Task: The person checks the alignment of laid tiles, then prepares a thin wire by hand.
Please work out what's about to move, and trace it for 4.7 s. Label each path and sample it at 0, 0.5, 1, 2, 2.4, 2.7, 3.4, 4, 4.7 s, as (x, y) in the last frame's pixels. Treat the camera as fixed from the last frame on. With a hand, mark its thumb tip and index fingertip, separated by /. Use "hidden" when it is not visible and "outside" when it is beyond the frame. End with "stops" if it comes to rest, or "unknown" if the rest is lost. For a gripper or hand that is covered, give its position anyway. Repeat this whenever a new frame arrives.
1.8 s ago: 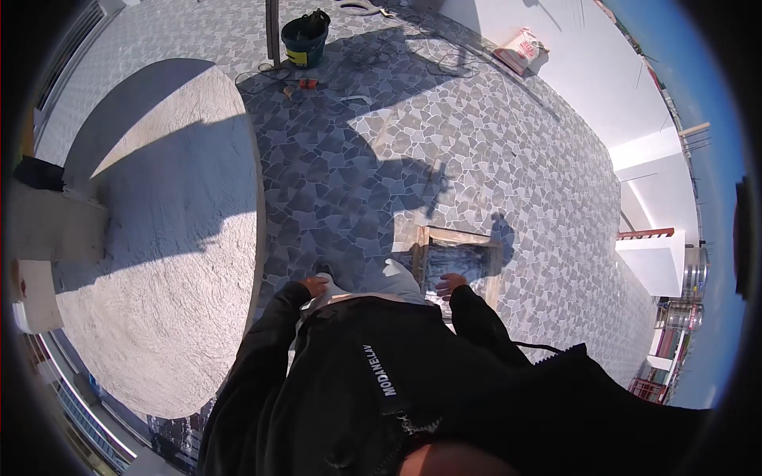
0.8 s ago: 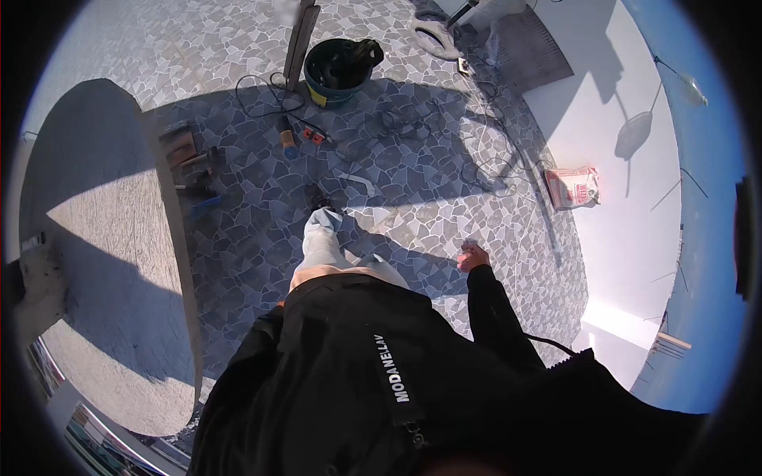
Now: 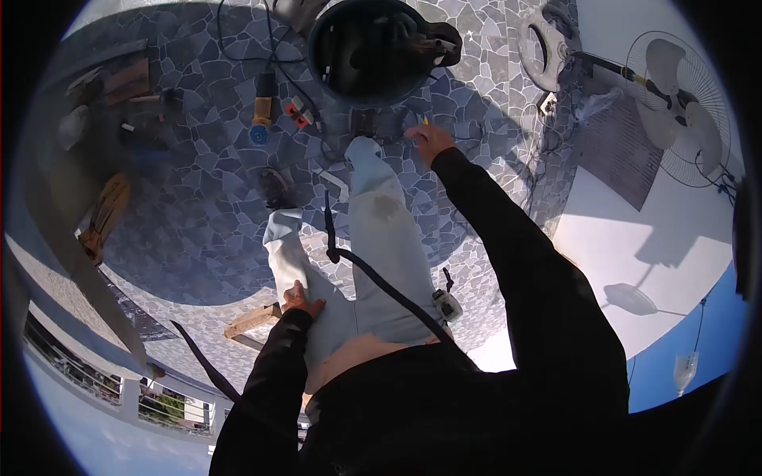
white string wound on a flat gray spool: hidden hidden hidden hidden hidden hidden (382, 78) (360, 178) (414, 272)
short yellow pencil: (425, 121) hidden hidden hidden hidden hidden (403, 73) hidden hidden
left hand: (322, 301)/(294, 280) (360, 269)/(330, 257) (351, 271)/(330, 260) (356, 262)/(332, 253) (363, 265)/(339, 259) (364, 262)/(340, 257) (354, 212)/(335, 198) (342, 173)/(351, 162) (395, 278)/(406, 262)
right hand: (416, 136)/(408, 132) (339, 72)/(336, 67) (375, 72)/(377, 67) (371, 75)/(374, 69) (361, 63)/(360, 61) (344, 61)/(344, 56) (388, 85)/(393, 85) (377, 153)/(371, 151) (442, 249)/(435, 251)

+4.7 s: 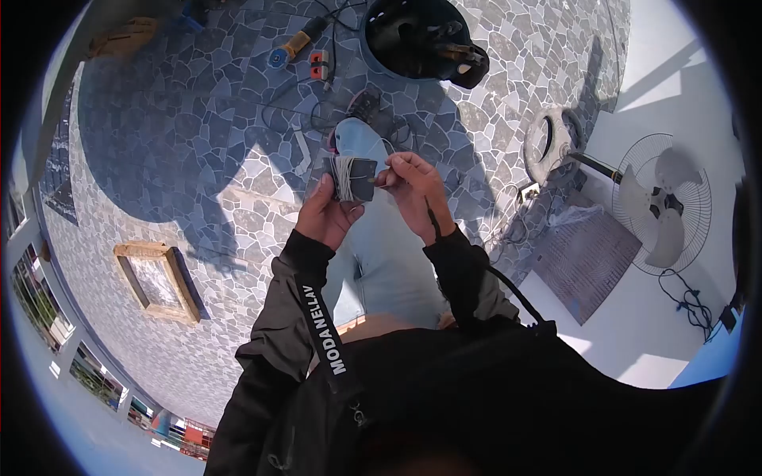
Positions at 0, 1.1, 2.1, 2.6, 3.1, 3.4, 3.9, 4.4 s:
white string wound on a flat gray spool: (351, 180) (221, 409) (231, 446) outside outside outside outside outside
left hand: (325, 176)/(347, 170) (214, 375)/(218, 358) (196, 418)/(213, 418) outside outside outside outside outside

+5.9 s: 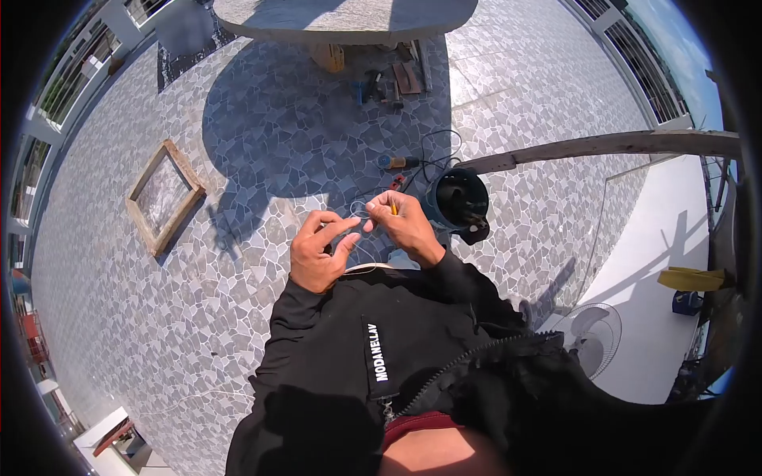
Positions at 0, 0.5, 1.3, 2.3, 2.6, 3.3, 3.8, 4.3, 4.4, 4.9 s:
short yellow pencil: (393, 206) hidden hidden hidden hidden hidden (336, 186) (335, 190) stops
left hand: (353, 236)/(357, 223) (347, 311)/(344, 308) (404, 350)/(403, 356) (332, 244)/(331, 246) (309, 219)/(309, 216) (322, 199)/(322, 202) (322, 204)/(323, 202) (326, 207)/(324, 206) (326, 207)/(325, 204) (322, 204)/(321, 198)
right hand: (370, 205)/(371, 212) (405, 293)/(407, 286) (454, 322)/(455, 322) (346, 206)/(347, 204) (337, 202)/(341, 202) (327, 202)/(325, 200) (330, 193)/(331, 189) (329, 194)/(329, 190) stops

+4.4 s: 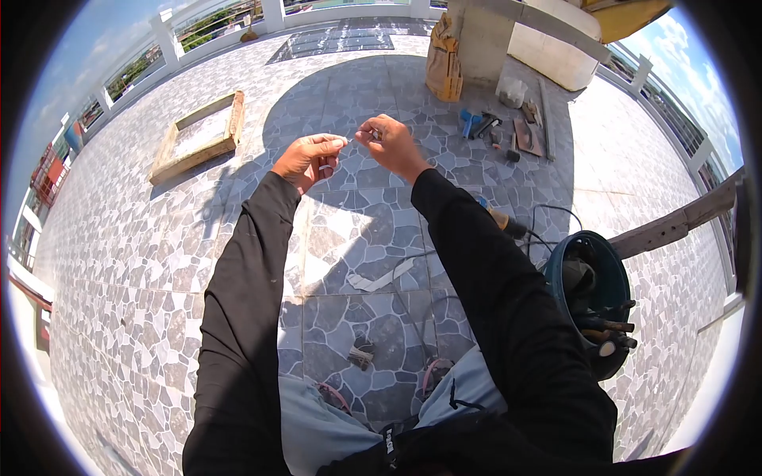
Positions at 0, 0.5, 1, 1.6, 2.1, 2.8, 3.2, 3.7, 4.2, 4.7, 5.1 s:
short yellow pencil: (375, 133) (376, 113) (375, 116) (376, 116) (383, 120) hidden hidden hidden (377, 95) (366, 110) (366, 101)
left hand: (338, 144)/(341, 146) (330, 119)/(337, 116) (339, 124)/(343, 123) (346, 136)/(350, 135) (343, 138)/(344, 140) (344, 134)/(351, 130) (345, 134)/(346, 136) (342, 120)/(345, 126) (315, 98)/(321, 109) (311, 91)/(320, 98) (308, 92)/(319, 101)
right hand: (357, 133)/(362, 131) (349, 115)/(349, 106) (351, 121)/(357, 119) (358, 125)/(356, 121) (364, 130)/(358, 125) (360, 108)/(362, 107) (364, 116)/(364, 113) (360, 104)/(360, 106) (349, 101)/(346, 102) (342, 105)/(340, 102) (346, 96)/(350, 97)

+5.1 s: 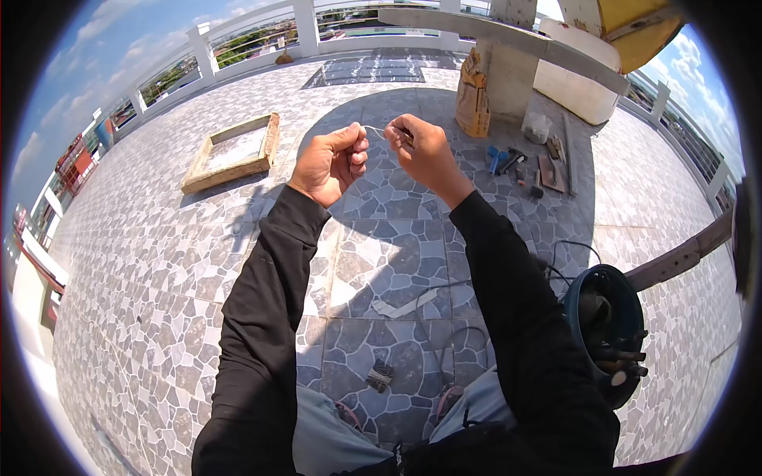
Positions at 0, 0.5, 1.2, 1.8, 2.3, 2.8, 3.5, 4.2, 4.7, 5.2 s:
short yellow pencil: (407, 138) hidden hidden hidden hidden hidden (407, 142) hidden hidden (402, 153)
left hand: (357, 125)/(365, 135) (357, 121)/(361, 131) (359, 113)/(367, 113) (372, 136)/(375, 136) (360, 122)/(369, 118) (376, 148)/(382, 148) (373, 139)/(376, 138) (371, 151)/(375, 149) (376, 154)/(378, 153) (368, 155)/(375, 159)
right hand: (390, 132)/(393, 133) (386, 131)/(389, 135) (377, 135)/(369, 129) (387, 130)/(384, 138) (379, 139)/(385, 135) (388, 117)/(388, 128) (386, 141)/(390, 136) (391, 149)/(391, 143) (394, 154)/(389, 148) (381, 155)/(379, 151)

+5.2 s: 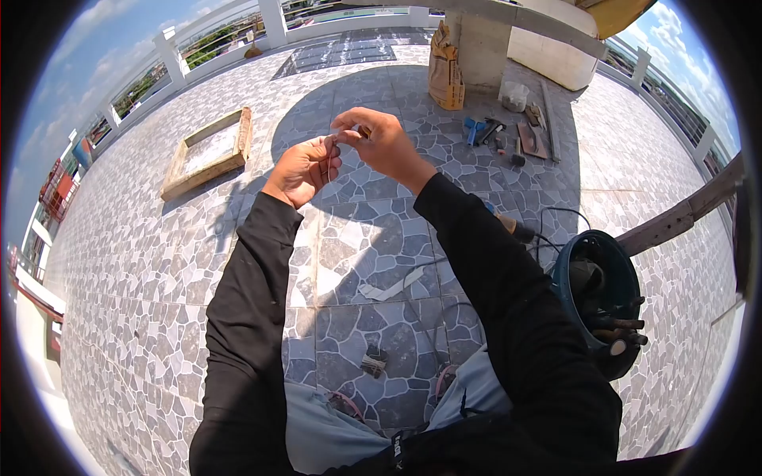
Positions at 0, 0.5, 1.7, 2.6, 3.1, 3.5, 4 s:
short yellow pencil: (363, 132) (365, 125) (393, 104) hidden hidden hidden hidden
left hand: (329, 138)/(337, 141) (332, 132)/(339, 128) (340, 114)/(352, 118) (347, 141)/(351, 145) (350, 139)/(356, 147) (349, 157)/(355, 171) (342, 152)/(350, 161)
right hand: (341, 136)/(339, 132) (350, 126)/(348, 123) (371, 103)/(371, 103) (353, 123)/(353, 133) (352, 128)/(354, 136) (356, 150)/(355, 154) (341, 142)/(344, 152)

